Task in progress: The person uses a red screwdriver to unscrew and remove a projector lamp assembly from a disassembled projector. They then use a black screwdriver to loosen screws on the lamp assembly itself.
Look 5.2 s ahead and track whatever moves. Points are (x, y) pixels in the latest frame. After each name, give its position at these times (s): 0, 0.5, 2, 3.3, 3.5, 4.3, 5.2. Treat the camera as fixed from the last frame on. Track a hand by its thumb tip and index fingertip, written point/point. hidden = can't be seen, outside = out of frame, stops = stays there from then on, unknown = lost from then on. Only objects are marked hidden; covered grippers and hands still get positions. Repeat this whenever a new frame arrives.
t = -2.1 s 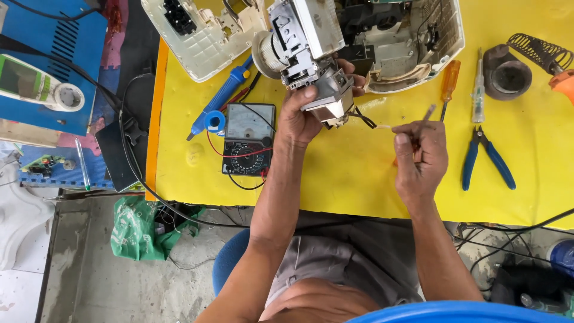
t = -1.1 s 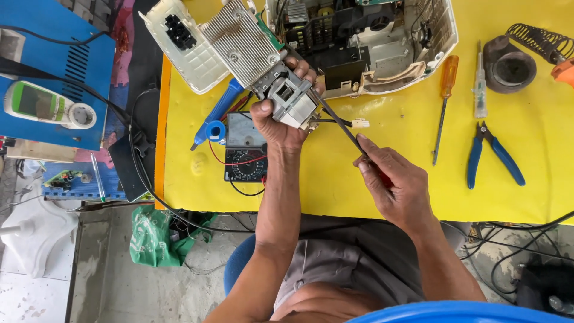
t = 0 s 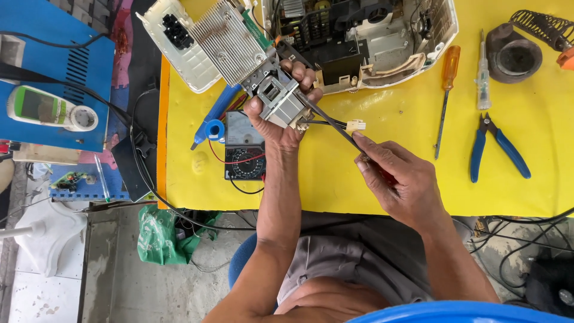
projector lamp and lens assembly: (249, 63) (251, 64) (258, 56) (267, 57) stops
red-handled screwdriver with dark shaft: (350, 140) (354, 143) (365, 116) (367, 111) (363, 117) (362, 105) (358, 99)
left hand: (259, 101)/(285, 68) (267, 106)/(289, 70) (287, 87)/(307, 64) (295, 86)/(315, 65) (293, 86)/(315, 65) (295, 87)/(319, 64) (299, 88)/(321, 64)
right hand: (362, 166)/(357, 139) (364, 166)/(357, 139) (367, 130)/(370, 112) (370, 119)/(372, 118) (359, 114)/(373, 123) (358, 110)/(368, 108) (352, 103)/(364, 99)

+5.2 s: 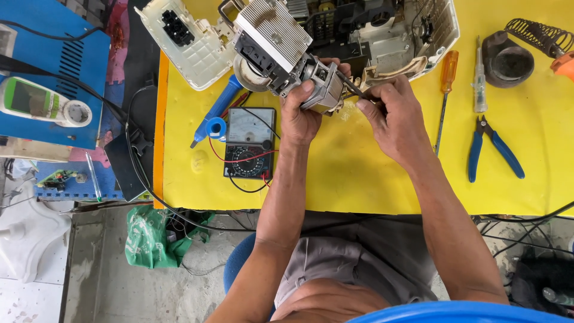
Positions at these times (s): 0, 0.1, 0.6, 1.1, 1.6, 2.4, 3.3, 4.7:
projector lamp and lens assembly: (283, 54) (282, 54) (283, 55) (282, 61) (282, 60) (265, 57) (233, 86) (320, 51)
red-handled screwdriver with dark shaft: (366, 99) (366, 99) (371, 102) (416, 107) (343, 173) (400, 128) (346, 172) (386, 76)
left hand: (313, 85)/(333, 62) (314, 84)/(333, 61) (316, 84)/(335, 62) (299, 84)/(322, 63) (290, 82)/(312, 60) (274, 88)/(300, 62) (261, 91)/(263, 92) (366, 97)/(355, 65)
right hand: (360, 102)/(372, 99) (365, 98)/(370, 100) (365, 105)/(379, 106) (411, 115)/(413, 114) (357, 166)/(343, 163) (396, 134)/(403, 123) (354, 192)/(346, 176) (338, 122)/(377, 110)

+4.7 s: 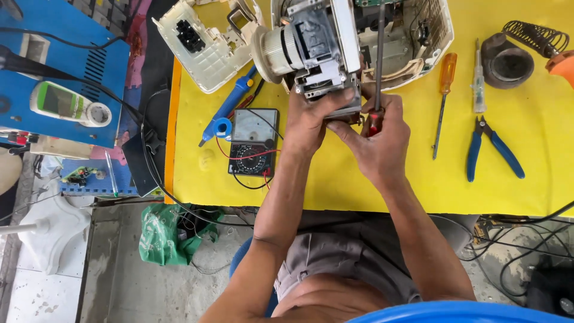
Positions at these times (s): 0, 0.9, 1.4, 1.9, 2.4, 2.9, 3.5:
projector lamp and lens assembly: (316, 54) (317, 38) (319, 37) (324, 39) (321, 39) (309, 39) (305, 39)
red-handled screwdriver with dark shaft: (378, 76) (385, 75) (364, 140) (365, 135) (364, 136) (360, 141) (356, 141)
left hand: (358, 95)/(348, 66) (335, 77)/(296, 37) (328, 57)/(286, 37) (336, 61)/(288, 38) (332, 59)/(291, 53) (323, 63)/(308, 46) (320, 62)/(302, 44)
right hand: (333, 120)/(371, 108) (372, 79)/(376, 85) (370, 168)/(370, 142) (372, 161)/(372, 136) (370, 161)/(369, 136) (366, 163)/(363, 138) (364, 163)/(360, 138)

